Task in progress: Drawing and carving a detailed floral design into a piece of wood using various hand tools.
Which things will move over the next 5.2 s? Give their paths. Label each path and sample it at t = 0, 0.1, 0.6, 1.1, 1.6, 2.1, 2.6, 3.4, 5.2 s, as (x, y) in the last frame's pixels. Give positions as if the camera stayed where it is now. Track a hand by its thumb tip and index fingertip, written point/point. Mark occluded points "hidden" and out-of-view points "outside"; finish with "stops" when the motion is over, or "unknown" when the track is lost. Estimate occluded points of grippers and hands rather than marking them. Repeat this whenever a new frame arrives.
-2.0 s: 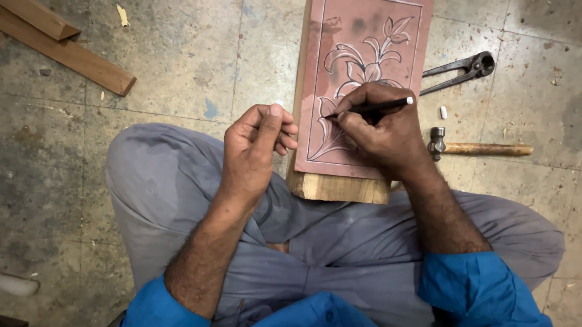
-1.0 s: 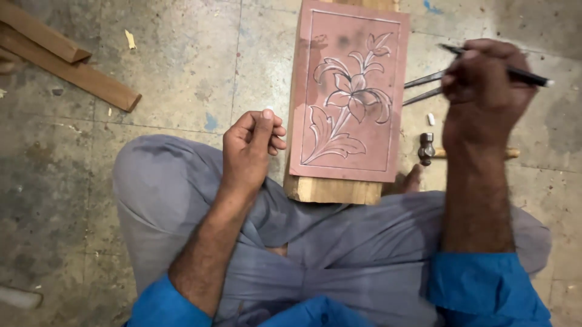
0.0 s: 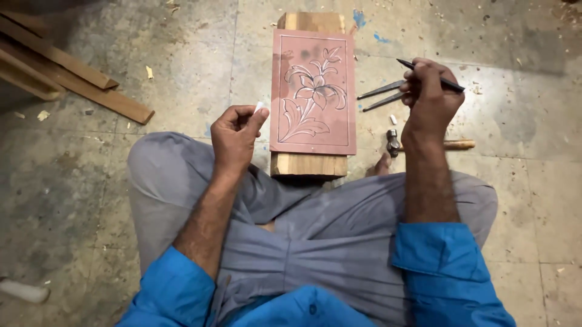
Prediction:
black marker pen with white end: (431, 75) (432, 76) (353, 105) (331, 115) (332, 111) (322, 121) hidden hidden hidden
white pen cap: (259, 107) (259, 106) (278, 115) (290, 124) (293, 127) (293, 136) hidden hidden hidden
left hand: (265, 111)/(260, 111) (264, 111)/(260, 111) (278, 123)/(276, 115) (286, 129)/(284, 119) (292, 130)/(292, 119) (294, 137)/(293, 127) (288, 132)/(286, 129) (306, 143)/(304, 143) (318, 152)/(314, 154)
right hand: (424, 64)/(419, 63) (428, 66)/(419, 64) (348, 103)/(345, 105) (324, 113)/(321, 114) (327, 111)/(323, 112) (313, 121)/(307, 124) (580, 117)/(552, 140) (448, 208)/(448, 206) unknown

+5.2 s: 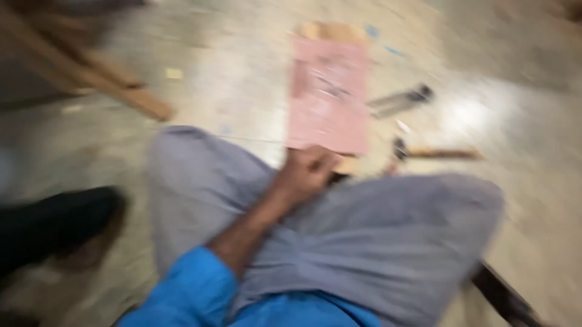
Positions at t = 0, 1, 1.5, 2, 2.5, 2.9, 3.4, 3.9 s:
dark wooden mallet: hidden (493, 295) (501, 316) stops
left hand: (337, 159)/(332, 161) (376, 173)/(374, 173) (345, 155)/(338, 160) (311, 196)/(309, 184) (283, 198)/(281, 188) (301, 183)/(292, 175) (329, 211)/(318, 207) (318, 208)/(305, 199)

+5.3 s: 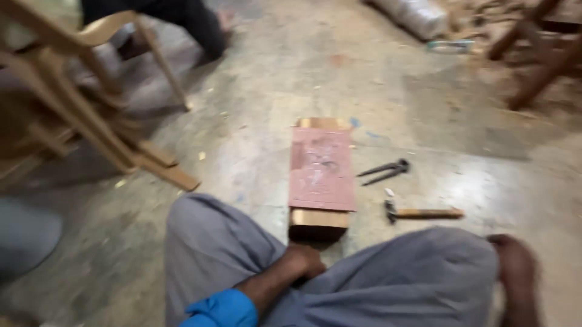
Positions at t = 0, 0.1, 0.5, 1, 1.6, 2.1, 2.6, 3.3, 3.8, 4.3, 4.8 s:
thin steel carving chisel: hidden (503, 214) (443, 197) (366, 175) (271, 148) (285, 163) (287, 170) (288, 173) (292, 165) (281, 161) (278, 162)
left hand: (324, 271)/(316, 265) (326, 272)/(317, 266) (325, 178)/(324, 174) (299, 182)/(307, 170) (273, 151)/(274, 145) (286, 160)/(290, 170) (290, 164)/(295, 175) (290, 167)/(293, 176) (293, 167)/(292, 179) (284, 161)/(284, 171) (281, 163)/(284, 167)
right hand: (492, 238)/(488, 242) (495, 223)/(501, 229) (365, 150)/(367, 151) (315, 177)/(315, 175) (346, 148)/(346, 149) (341, 159)/(344, 152) (343, 161)/(345, 154) (344, 163)/(347, 157) (348, 165)/(349, 162) stops

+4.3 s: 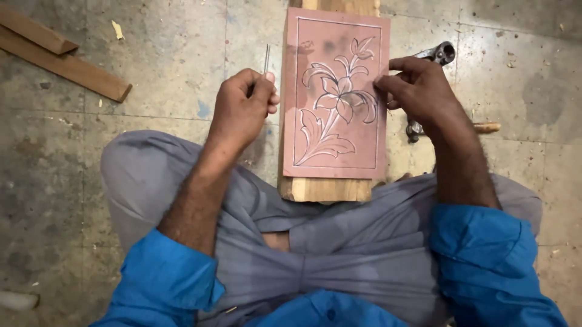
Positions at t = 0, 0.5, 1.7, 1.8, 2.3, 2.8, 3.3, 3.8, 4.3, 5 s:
black marker pen with white end: hidden hidden hidden hidden hidden hidden outside (393, 158) (516, 123) (396, 159)
thin steel carving chisel: (266, 71) (261, 68) (268, 74) (269, 72) (262, 63) (259, 62) (256, 72) (310, 152) (284, 123) (249, 84)
left hand: (272, 76)/(273, 94) (266, 75)/(272, 82) (272, 82)/(275, 88) (274, 81)/(276, 87) (265, 73)/(271, 83) (260, 71)/(267, 81) (261, 83)/(269, 81) (330, 178)/(331, 162) (313, 170)/(303, 176) (263, 86)/(268, 105)
right hand: (380, 82)/(382, 70) (384, 81)/(386, 69) (556, 167)/(553, 164) (535, 189)/(536, 185) (489, 249)/(492, 247) (485, 243)/(488, 243) (549, 210)/(548, 209) (355, 174)/(353, 162) (509, 128)/(490, 135) (367, 158)/(363, 150)

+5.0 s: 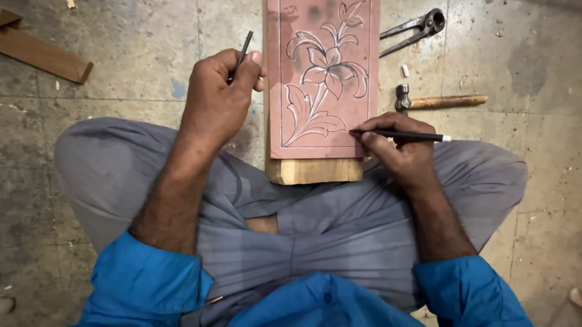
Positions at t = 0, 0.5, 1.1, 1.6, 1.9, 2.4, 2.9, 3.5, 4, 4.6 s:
black marker pen with white end: (400, 135) (400, 136) (399, 136) (400, 137) (400, 136) (403, 135) (393, 122) (384, 122) (391, 124) (396, 122)
right hand: (370, 135)/(366, 126) (368, 138)/(365, 131) (366, 138)/(365, 129) (367, 139)/(364, 133) (370, 140)/(364, 134) (373, 140)/(369, 135) (365, 123)/(363, 114) (355, 125)/(354, 115) (362, 126)/(361, 118) (369, 125)/(366, 121)

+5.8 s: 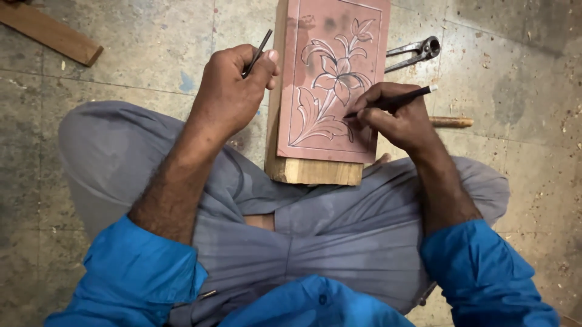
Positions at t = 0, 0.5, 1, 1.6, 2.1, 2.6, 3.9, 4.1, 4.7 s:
black marker pen with white end: (389, 102) (375, 87) (346, 74) (343, 76) (342, 76) (343, 76) (354, 71) (354, 72) (360, 72)
right hand: (368, 114)/(364, 111) (352, 93)/(351, 88) (321, 89)/(317, 82) (317, 91)/(314, 83) (318, 89)/(313, 83) (318, 88)/(315, 81) (330, 84)/(327, 83) (334, 85)/(329, 85) (341, 83)/(340, 83)

